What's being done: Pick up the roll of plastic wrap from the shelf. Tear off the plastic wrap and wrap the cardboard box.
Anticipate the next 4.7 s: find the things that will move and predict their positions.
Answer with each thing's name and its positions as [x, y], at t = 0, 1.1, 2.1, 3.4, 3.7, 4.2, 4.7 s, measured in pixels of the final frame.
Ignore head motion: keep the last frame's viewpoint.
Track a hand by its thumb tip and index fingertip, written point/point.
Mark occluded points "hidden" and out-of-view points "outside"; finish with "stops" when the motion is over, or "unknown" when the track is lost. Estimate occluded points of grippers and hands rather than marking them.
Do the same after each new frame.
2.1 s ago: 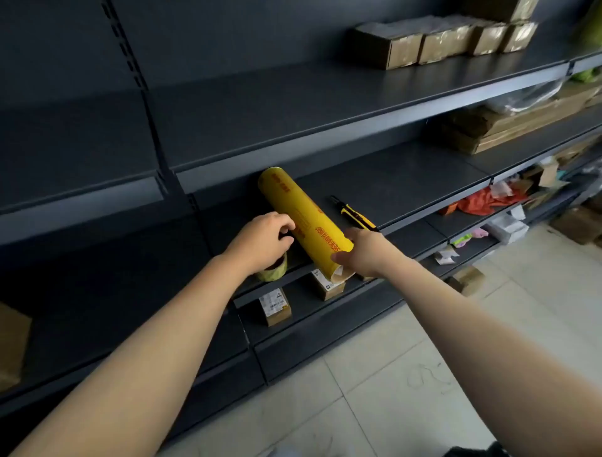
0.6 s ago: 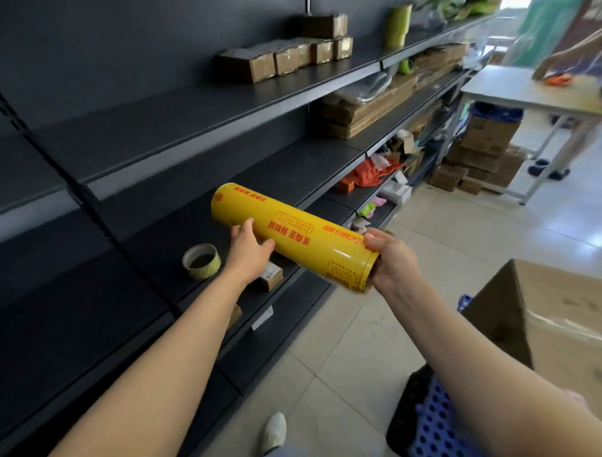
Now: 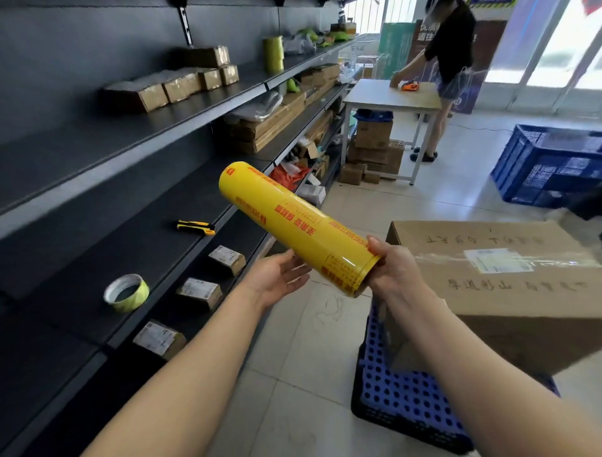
yellow roll of plastic wrap: [297, 227] [331, 257] [353, 313] [359, 353] [382, 381] [402, 379] [387, 378]
left hand: [294, 252]/[304, 255] [335, 257]/[318, 246] [348, 255]/[352, 257] [343, 291]/[339, 293] [364, 302]/[360, 304] [375, 287]/[376, 288] [387, 273]/[387, 274]
right hand: [362, 245]/[359, 238] [346, 207]/[358, 187] [369, 256]/[375, 252] [368, 308]/[372, 302] [386, 321]/[397, 323] [405, 315]/[417, 320] [413, 304]/[414, 311]

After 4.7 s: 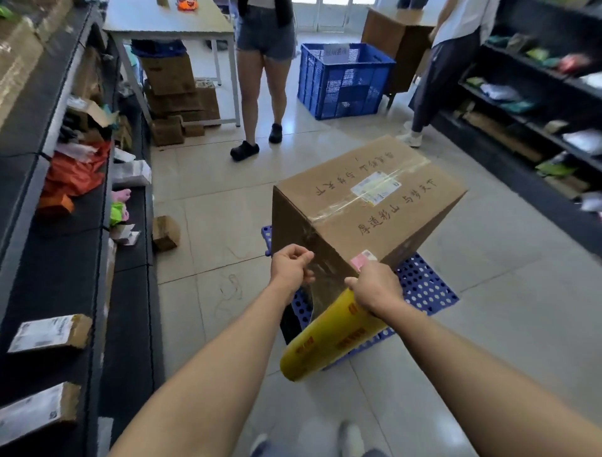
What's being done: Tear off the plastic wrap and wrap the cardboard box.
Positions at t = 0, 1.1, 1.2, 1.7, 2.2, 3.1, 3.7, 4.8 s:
yellow roll of plastic wrap: [333, 335] [239, 406] [239, 406] [239, 406] [239, 406] [235, 395] [232, 421] outside
left hand: [307, 251]/[309, 253] [260, 324]/[265, 320] [250, 333]/[252, 329] [207, 383]/[208, 377] [234, 389]/[235, 385] [242, 394]/[243, 392] [218, 398]/[218, 392] [200, 368]/[212, 367]
right hand: [353, 273]/[359, 281] [280, 325]/[283, 310] [274, 333]/[278, 318] [237, 372]/[243, 356] [257, 379]/[265, 373] [259, 385]/[268, 381] [231, 393]/[235, 395] [258, 386]/[260, 384]

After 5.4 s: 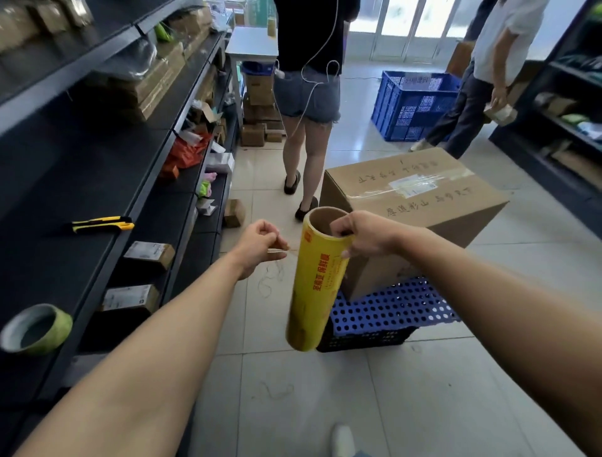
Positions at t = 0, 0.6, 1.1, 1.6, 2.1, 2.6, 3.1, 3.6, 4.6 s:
yellow roll of plastic wrap: [317, 280] [320, 293] [305, 305] [343, 313] [375, 300] [346, 274] [346, 275] [345, 277] [343, 271]
left hand: [274, 233]/[280, 232] [298, 241]/[302, 239] [308, 258]/[311, 256] [308, 255]/[312, 255] [334, 233]/[338, 233] [340, 220]/[342, 219] [349, 231]/[350, 228] [348, 235]/[352, 228] [330, 256]/[334, 253]
right hand: [343, 255]/[348, 246] [329, 266]/[339, 270] [326, 287]/[337, 285] [348, 274]/[363, 283] [380, 250]/[392, 248] [368, 239]/[379, 246] [365, 245]/[376, 254] [366, 244]/[383, 254] [367, 245]/[382, 254]

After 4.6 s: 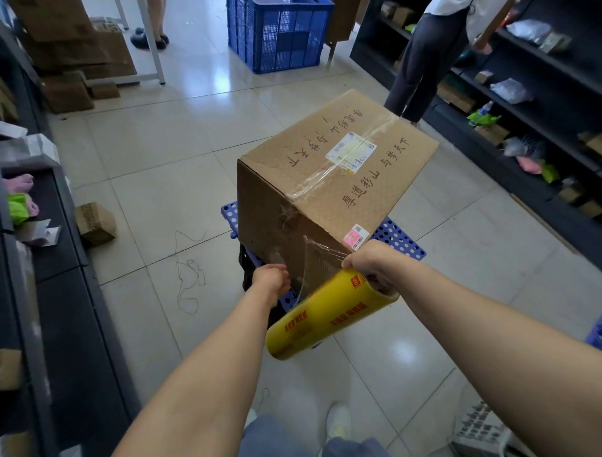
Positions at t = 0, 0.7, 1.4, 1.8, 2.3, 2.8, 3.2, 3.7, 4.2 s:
left hand: [285, 275]/[287, 268] [292, 291]/[297, 296] [282, 277]/[283, 281] [291, 276]/[293, 279] [300, 271]/[303, 271] [289, 284]/[295, 286] [292, 286]/[295, 286] [282, 281]/[281, 273] [324, 250]/[325, 255]
right hand: [345, 263]/[362, 264] [342, 265]/[361, 262] [352, 259]/[370, 255] [352, 257]/[368, 255] stops

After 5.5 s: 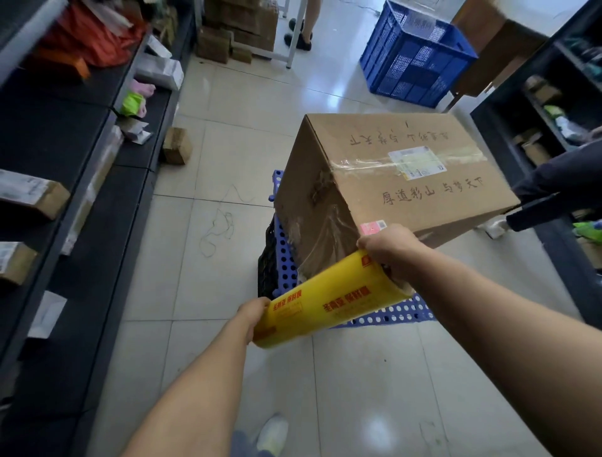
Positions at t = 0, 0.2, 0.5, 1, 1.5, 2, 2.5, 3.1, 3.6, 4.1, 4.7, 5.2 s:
yellow roll of plastic wrap: [332, 301] [331, 298] [332, 298] [331, 302] [329, 295] [330, 293] [325, 291] [327, 296] [325, 292] [325, 291] [343, 294] [347, 289]
left hand: [269, 304]/[270, 312] [275, 292]/[274, 286] [297, 286]/[300, 276] [292, 288]/[302, 290] [291, 262]/[296, 264] [296, 248]/[289, 250] [295, 247]/[299, 247] [293, 271]/[302, 271] [290, 259]/[296, 261] [296, 260]/[300, 257] [292, 258]/[301, 261] [291, 261]/[298, 263]
right hand: [353, 243]/[375, 245] [350, 244]/[373, 247] [352, 243]/[370, 250] [351, 243]/[372, 251] [348, 244]/[369, 255] [345, 246]/[360, 259] [344, 246]/[359, 260] [345, 246]/[363, 258] [347, 246]/[360, 259] [334, 260]/[353, 263] [365, 245]/[374, 251] [355, 255]/[376, 260]

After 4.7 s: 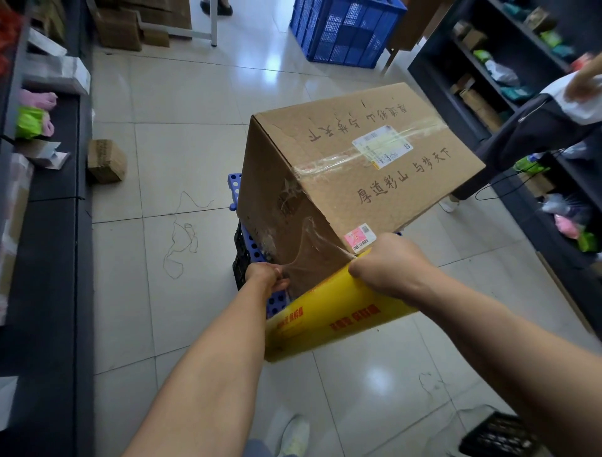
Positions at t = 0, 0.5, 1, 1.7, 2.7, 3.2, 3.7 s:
yellow roll of plastic wrap: [339, 309] [340, 301] [348, 299] stops
left hand: [272, 274]/[282, 274] [271, 276]/[279, 276] [264, 274]/[280, 269] [258, 275]/[264, 285] [276, 277]/[276, 269] [276, 279]/[276, 270] [291, 316]/[290, 320]
right hand: [355, 263]/[368, 270] [347, 275]/[371, 277] [378, 287]/[387, 284] [365, 287]/[382, 280] [360, 284]/[377, 278] [360, 285]/[378, 278] [363, 284]/[381, 281]

